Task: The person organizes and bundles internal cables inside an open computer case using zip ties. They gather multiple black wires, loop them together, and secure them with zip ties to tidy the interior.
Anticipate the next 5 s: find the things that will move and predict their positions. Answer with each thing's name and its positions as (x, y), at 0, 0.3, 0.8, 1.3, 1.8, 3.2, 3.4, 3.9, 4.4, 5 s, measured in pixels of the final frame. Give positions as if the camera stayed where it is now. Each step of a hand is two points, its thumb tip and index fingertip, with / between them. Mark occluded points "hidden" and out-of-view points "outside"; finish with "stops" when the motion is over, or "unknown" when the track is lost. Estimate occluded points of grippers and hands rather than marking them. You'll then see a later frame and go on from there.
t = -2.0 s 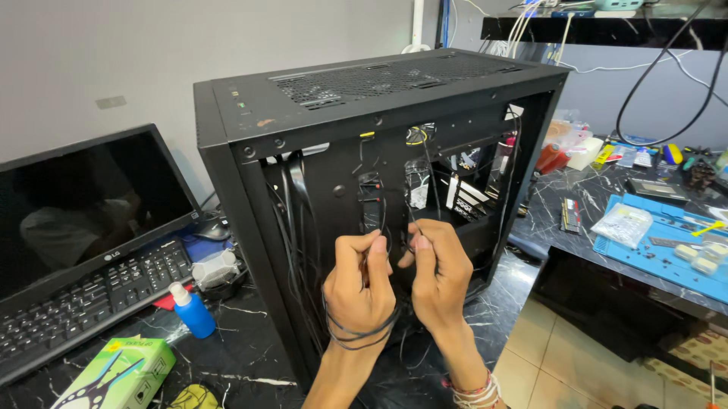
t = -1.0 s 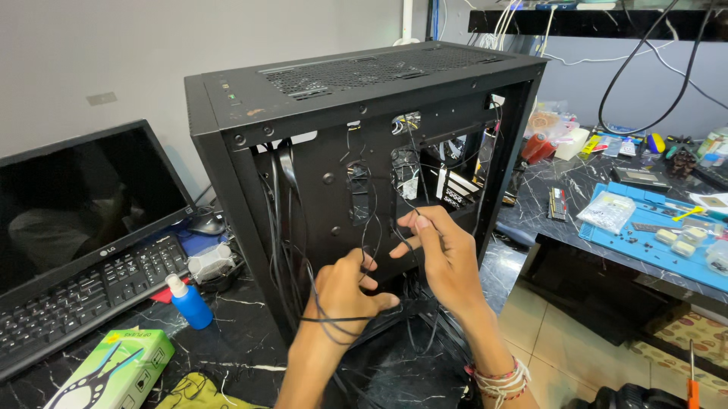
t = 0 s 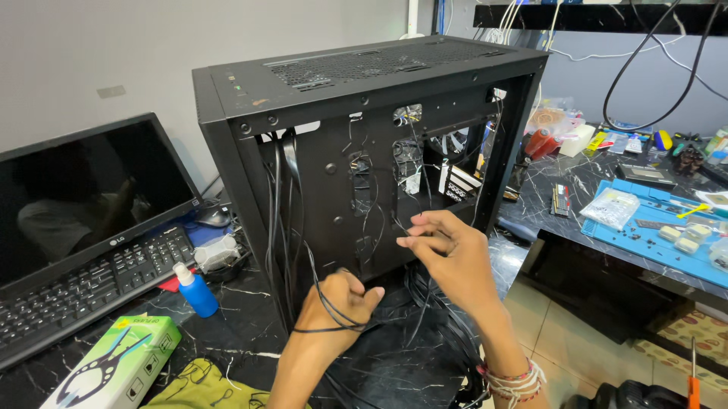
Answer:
bundle of black cables: (370, 259) (375, 277) (386, 306) (389, 302) (408, 265) (378, 222) (379, 222) (381, 218) (388, 219) (388, 221)
left hand: (382, 289)/(363, 311) (410, 325)/(390, 300) (389, 344)/(421, 319) (389, 315)/(407, 307) (415, 266)/(424, 244) (378, 232)/(385, 211) (386, 236)/(371, 222) (384, 221)/(371, 220) (385, 216)/(373, 222) (384, 225)/(373, 214)
right hand: (413, 241)/(412, 226) (411, 245)/(410, 228) (417, 241)/(413, 229) (426, 249)/(425, 234) (437, 268)/(417, 261) (396, 210)/(392, 216) (396, 208)/(394, 216) (391, 240)/(402, 225) (403, 227)/(401, 229) (400, 227)/(397, 226)

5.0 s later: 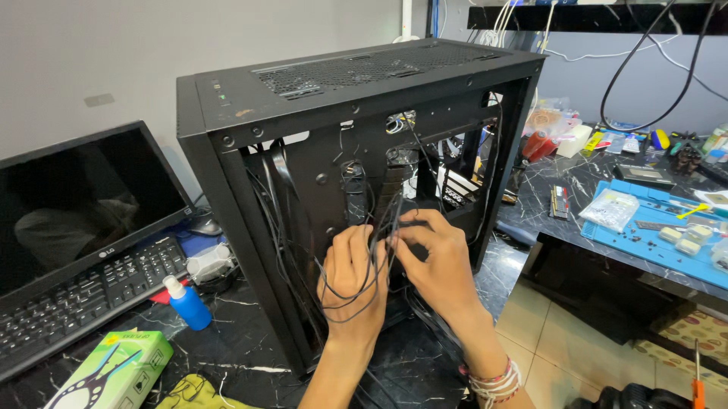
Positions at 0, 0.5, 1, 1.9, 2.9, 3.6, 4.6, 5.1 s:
left hand: (378, 237)/(367, 225) (380, 233)/(365, 224) (380, 257)/(375, 232) (385, 246)/(374, 230) (372, 251)/(380, 222) (370, 245)/(367, 236) (352, 272)/(358, 238) (359, 225)/(354, 244)
right hand: (395, 238)/(392, 236) (393, 234)/(394, 237) (393, 237)/(399, 246) (383, 247)/(393, 250) (379, 246)/(398, 249) (380, 236)/(397, 251) (373, 237)/(400, 248) (372, 242)/(398, 243)

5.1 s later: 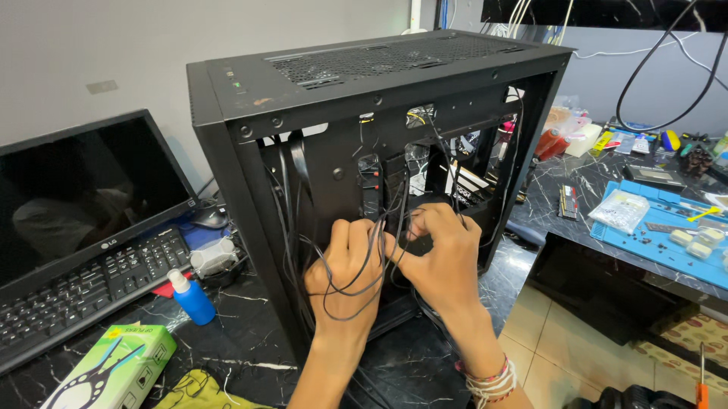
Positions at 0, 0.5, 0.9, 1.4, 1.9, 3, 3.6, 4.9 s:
left hand: (376, 222)/(370, 241) (381, 226)/(369, 231) (385, 225)/(373, 231) (387, 226)/(377, 235) (375, 229)/(371, 251) (392, 238)/(388, 248) (401, 237)/(394, 252) (410, 247)/(411, 233)
right hand: (386, 240)/(414, 241) (387, 234)/(400, 202) (385, 232)/(400, 204) (391, 236)/(402, 204) (392, 236)/(405, 210) (398, 232)/(398, 192) (406, 235)/(407, 212) (414, 228)/(409, 231)

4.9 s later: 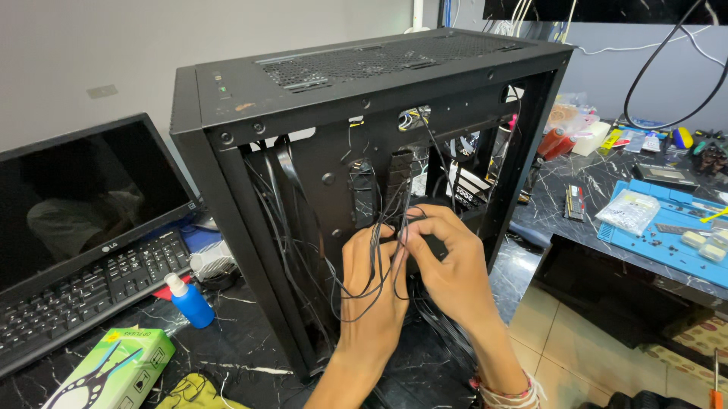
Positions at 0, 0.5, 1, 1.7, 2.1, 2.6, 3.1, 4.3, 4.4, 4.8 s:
left hand: (402, 254)/(404, 239) (406, 250)/(407, 240) (396, 242)/(393, 222) (378, 226)/(381, 230) (375, 230)/(380, 228) (365, 250)/(377, 226) (381, 232)/(381, 219) (390, 223)/(395, 222) (392, 223)/(395, 222) (401, 226)/(397, 227)
right hand: (408, 234)/(402, 236) (425, 245)/(402, 233) (404, 249)/(397, 231) (408, 226)/(409, 230) (403, 240)/(406, 231) (402, 225)/(402, 229) (398, 225)/(402, 226) (408, 230)/(402, 225) (408, 236)/(403, 225) (408, 240)/(407, 223)

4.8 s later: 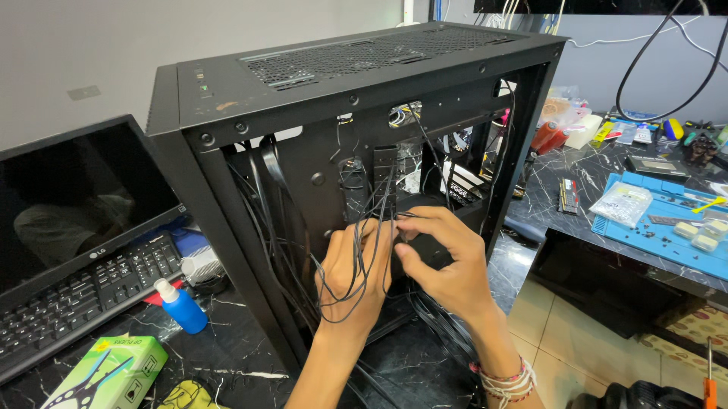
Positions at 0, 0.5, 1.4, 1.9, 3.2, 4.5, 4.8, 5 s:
left hand: (393, 227)/(388, 228) (391, 229)/(388, 229) (390, 228)/(393, 227) (383, 235)/(389, 232) (394, 230)/(399, 228) (374, 242)/(370, 267) (388, 239)/(389, 258) (391, 240)/(388, 259)
right hand: (400, 241)/(399, 223) (413, 228)/(408, 232) (401, 236)/(395, 221) (399, 219)/(405, 226) (408, 240)/(402, 228) (401, 221)/(399, 235) (397, 230)/(391, 244) (398, 232)/(392, 238)

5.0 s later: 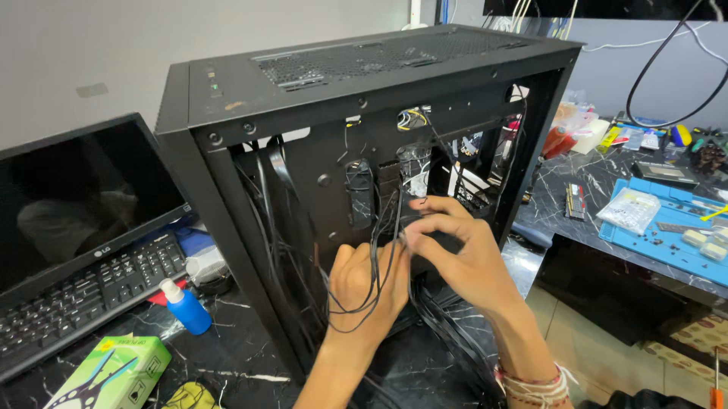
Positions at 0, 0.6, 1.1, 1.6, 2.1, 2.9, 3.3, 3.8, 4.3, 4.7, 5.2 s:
bundle of black cables: (387, 227) (387, 219) (393, 215) (389, 216) (393, 215) (383, 221) (389, 226) (391, 237) (383, 234) (375, 234) (369, 231)
left hand: (401, 244)/(398, 263) (398, 234)/(383, 225) (398, 224)/(393, 195) (383, 226)/(383, 192) (379, 226)/(382, 185) (410, 291)/(404, 262) (352, 276)/(348, 266) (406, 306)/(392, 325) (359, 259)/(363, 262) (364, 262)/(349, 249) (351, 265)/(344, 245)
right hand: (409, 236)/(402, 242) (425, 226)/(419, 207) (418, 212)/(414, 212) (418, 206)/(413, 204) (415, 207)/(406, 196) (400, 213)/(390, 192) (410, 226)/(391, 215) (391, 226)/(390, 212) (423, 208)/(400, 174) (390, 207)/(375, 197) (377, 187)/(367, 180)

